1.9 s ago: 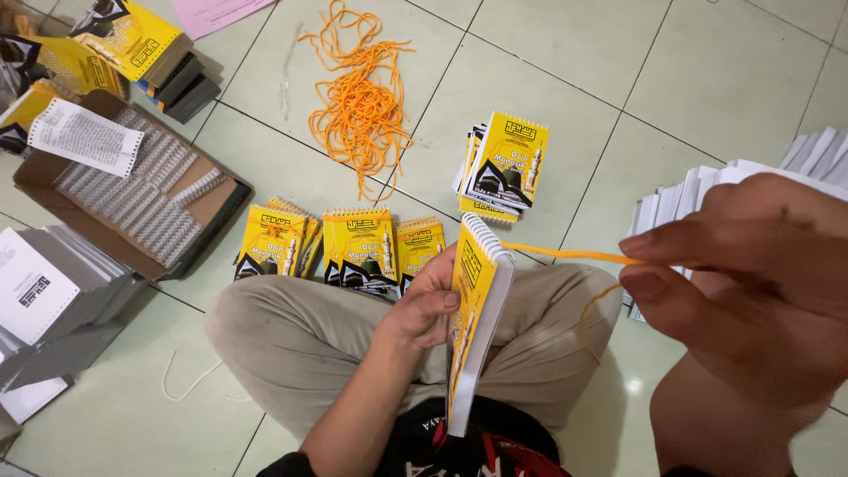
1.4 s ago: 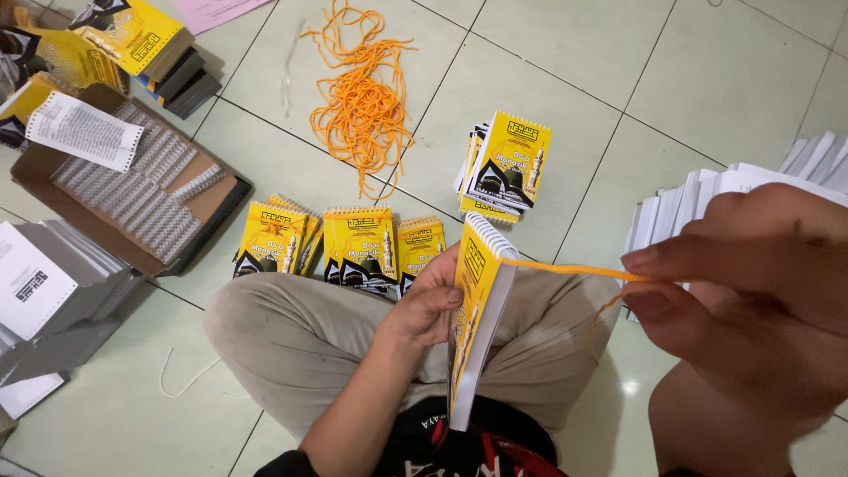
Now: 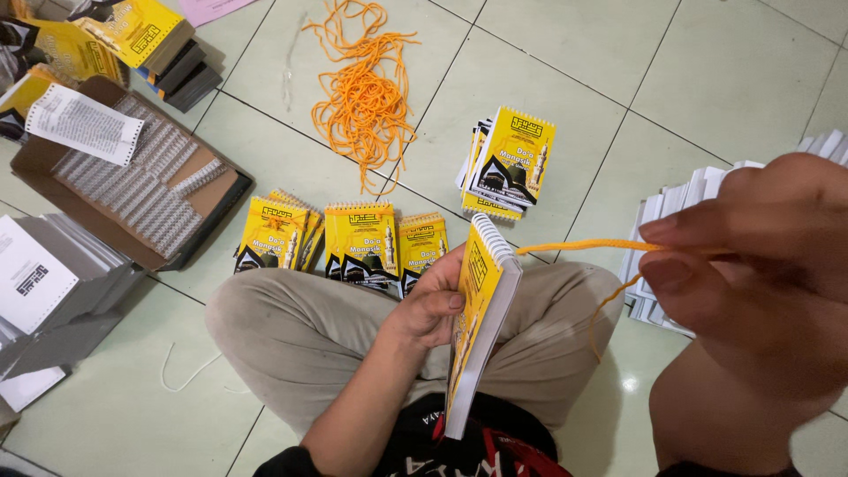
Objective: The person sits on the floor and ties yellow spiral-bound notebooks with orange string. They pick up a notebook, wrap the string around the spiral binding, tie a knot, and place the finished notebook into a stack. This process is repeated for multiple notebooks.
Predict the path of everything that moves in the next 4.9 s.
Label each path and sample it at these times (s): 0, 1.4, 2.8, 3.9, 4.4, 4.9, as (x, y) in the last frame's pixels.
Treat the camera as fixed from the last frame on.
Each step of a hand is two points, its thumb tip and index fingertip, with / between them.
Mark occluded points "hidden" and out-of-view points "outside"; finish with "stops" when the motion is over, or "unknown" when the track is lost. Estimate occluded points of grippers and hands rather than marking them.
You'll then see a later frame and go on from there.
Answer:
yellow spiral-bound notebook: (477, 318) (475, 311) (493, 261) (467, 251) stops
orange string: (590, 244) (572, 301) (474, 217) (548, 322) (518, 359) (597, 354)
left hand: (461, 312)/(498, 266) (460, 312)/(486, 253) (465, 237)/(484, 229) (447, 309)/(451, 327) (506, 337)/(497, 349) (439, 279)/(445, 290)
right hand: (651, 269)/(668, 224) (638, 350)/(623, 341) (488, 275)/(496, 252) (464, 339)/(486, 299) (535, 376)/(554, 393) (792, 436)/(758, 415)

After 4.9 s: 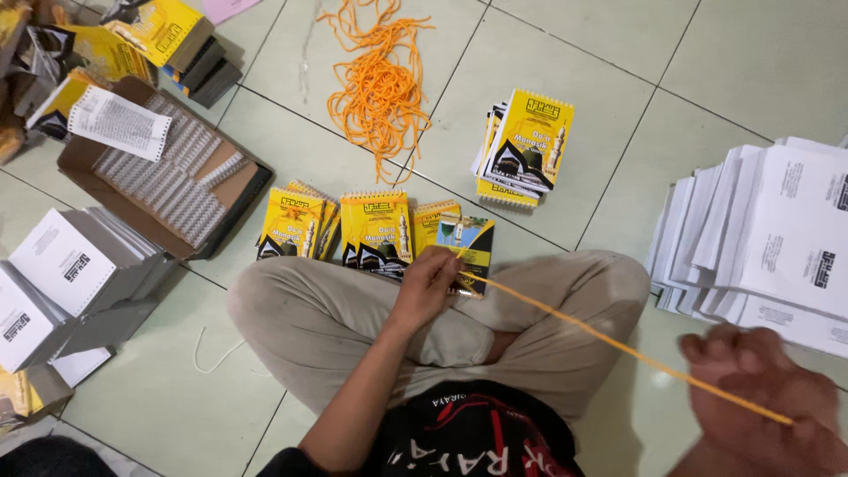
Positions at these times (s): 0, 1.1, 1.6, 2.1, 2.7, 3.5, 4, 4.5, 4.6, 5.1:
orange string: (616, 344) (489, 254) (490, 249) (472, 316) (522, 270) (501, 295) (521, 284) (515, 289) (511, 283) (509, 273)
left hand: (455, 268)/(461, 279) (498, 267)/(506, 257) (503, 271)/(511, 272) (514, 338)/(509, 350) (518, 293)/(530, 272) (515, 313)/(505, 301) (508, 298)/(523, 285) (511, 294)/(514, 296) (509, 288)/(514, 290) (509, 282)/(512, 284)
right hand: (832, 437)/(792, 413) (501, 280)/(509, 271) (503, 280)/(509, 270) (525, 333)/(514, 325) (536, 283)/(531, 286) (519, 302)/(519, 308) (529, 279)/(525, 279) (526, 301)/(526, 294) (523, 293)/(519, 288) (516, 291)/(523, 276)

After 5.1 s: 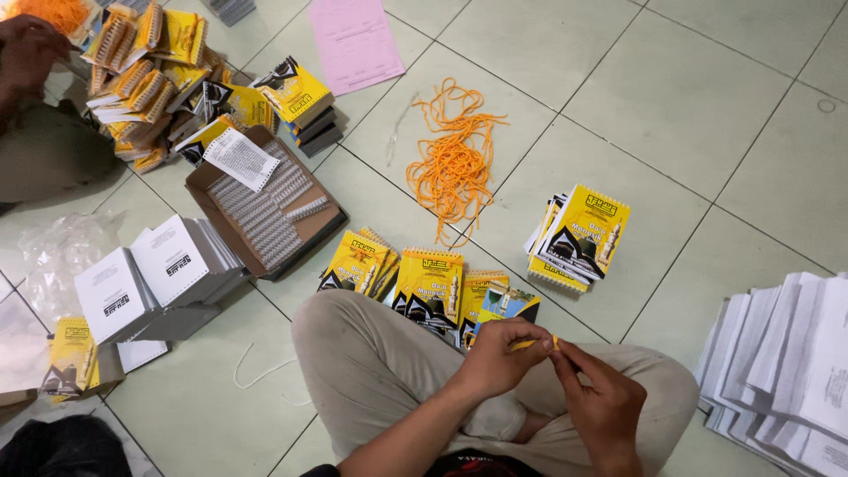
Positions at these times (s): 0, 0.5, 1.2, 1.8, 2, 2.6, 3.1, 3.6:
orange string: (553, 342) (540, 353) (569, 367) (555, 366) (550, 365) (553, 364) (581, 362) (569, 381)
left hand: (552, 350)/(554, 353) (557, 368)/(554, 364) (567, 385)/(578, 373) (575, 382)/(577, 381) (576, 383)/(574, 382) (569, 376)/(530, 383) (563, 385)/(558, 393) (573, 397)/(553, 405)
right hand: (557, 360)/(567, 348) (561, 367)/(564, 363) (581, 379)/(580, 383) (585, 384)/(586, 393) (584, 384)/(583, 393) (582, 376)/(578, 379) (607, 365)/(603, 366) (576, 391)/(571, 380)

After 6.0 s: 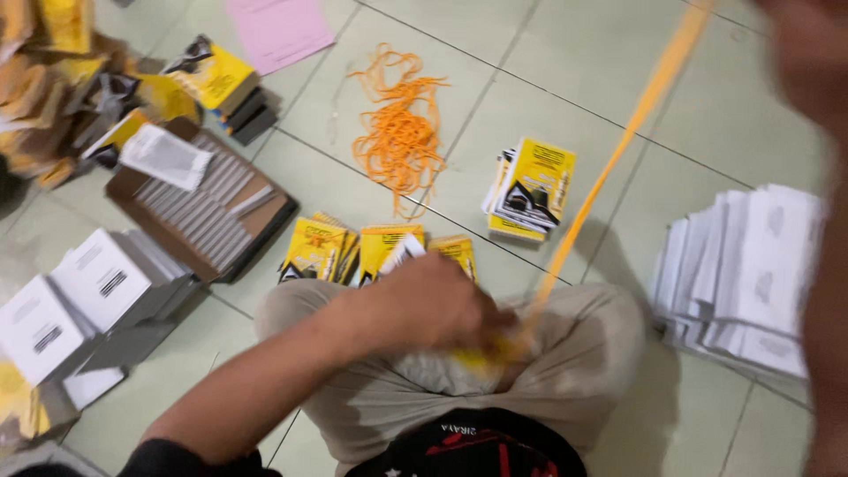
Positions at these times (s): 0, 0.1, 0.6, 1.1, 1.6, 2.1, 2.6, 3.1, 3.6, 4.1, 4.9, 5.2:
yellow spiral-bound notebook: (470, 331) (535, 389) (472, 255) (493, 331) (532, 344) (556, 378) (552, 381) (546, 374) (469, 310) (477, 317) (490, 325) (491, 328)
orange string: (612, 159) (575, 221) (526, 270) (475, 294) (539, 310) (587, 350) (582, 350) (569, 336) (496, 270) (494, 286) (493, 290) (497, 293)
left hand: (490, 346)/(479, 322) (509, 377)/(473, 350) (486, 248)/(488, 215) (499, 270)/(523, 302) (499, 284)/(503, 277) (585, 349)/(585, 345) (583, 346)/(580, 345) (568, 337)/(564, 335) (491, 283)/(492, 282) (500, 280)/(492, 284) (508, 293)/(483, 268) (495, 293)/(482, 284)
right hand: outside/(765, 42) (648, 61)/(650, 76) (544, 261)/(546, 256) (532, 275)/(534, 281) (571, 330)/(580, 338) (583, 366)/(595, 373) (575, 370)/(579, 370) (578, 344)/(580, 337) (501, 277)/(506, 275) (500, 286)/(504, 284) (519, 299)/(535, 291) (518, 298)/(536, 287)

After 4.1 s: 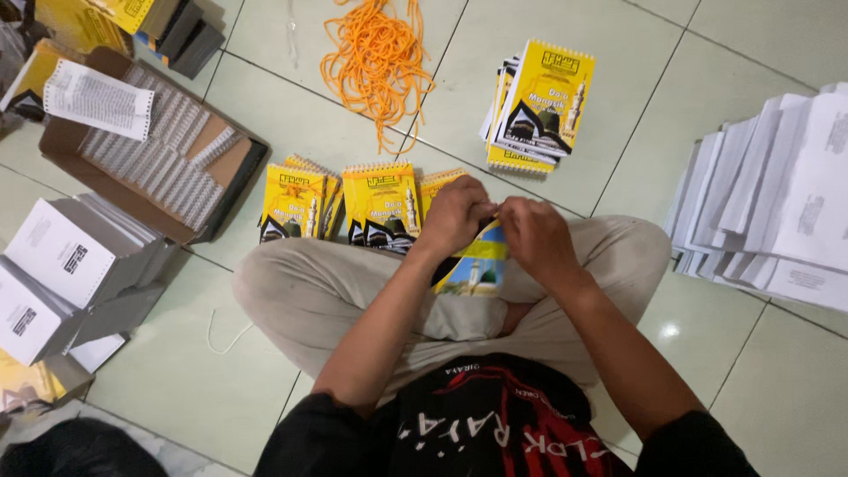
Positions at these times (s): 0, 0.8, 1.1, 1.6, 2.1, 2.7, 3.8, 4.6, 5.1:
yellow spiral-bound notebook: (474, 261) (489, 271) (490, 275) (477, 276) (472, 304) (443, 212) (446, 199) stops
orange string: (493, 221) (492, 228) (496, 231) (466, 240) (464, 275) (443, 179) (452, 168) (445, 163) (445, 163)
orange string: hidden hidden hidden hidden hidden hidden hidden (407, 104) (387, 245)
left hand: (499, 216)/(491, 221) (508, 234)/(479, 207) (494, 234)/(479, 224) (463, 245)/(459, 237) (450, 241)/(446, 220) (326, 221)/(332, 215) (408, 128)/(398, 122) (421, 136)/(418, 134) (238, 198)/(246, 156)
right hand: (500, 225)/(503, 222) (521, 238)/(540, 228) (520, 239)/(541, 226) (528, 250)/(504, 239) (463, 307)/(447, 301) (446, 234)/(468, 207) (458, 206)/(475, 183) (495, 241)/(498, 236) (508, 308)/(504, 312)

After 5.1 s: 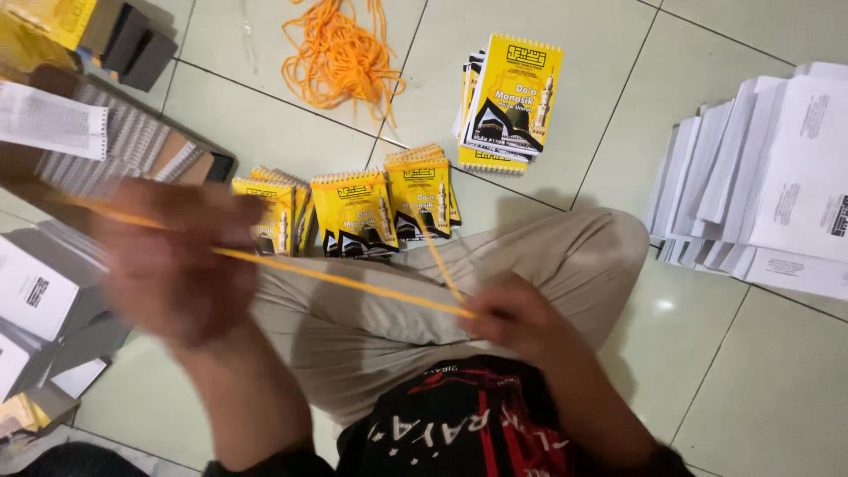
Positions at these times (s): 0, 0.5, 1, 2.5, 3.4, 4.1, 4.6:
yellow spiral-bound notebook: (513, 94) (513, 94) (513, 94) (444, 305) (465, 340) (463, 337) (464, 333)
orange string: (338, 281) (367, 359) (571, 264) (573, 337) (514, 362) (514, 385) (470, 340)
left hand: (160, 252)/(160, 209) (47, 229)/(80, 242) (564, 266)/(578, 262) (431, 312)/(452, 271) (437, 354)/(478, 310) (434, 348)/(468, 306) (441, 348)/(471, 304)
right hand: (476, 330)/(474, 332) (687, 431)/(681, 435) (586, 281)/(567, 266) (623, 345)/(635, 328) (580, 370)/(585, 351) (565, 434)/(558, 407) (486, 351)/(480, 329)

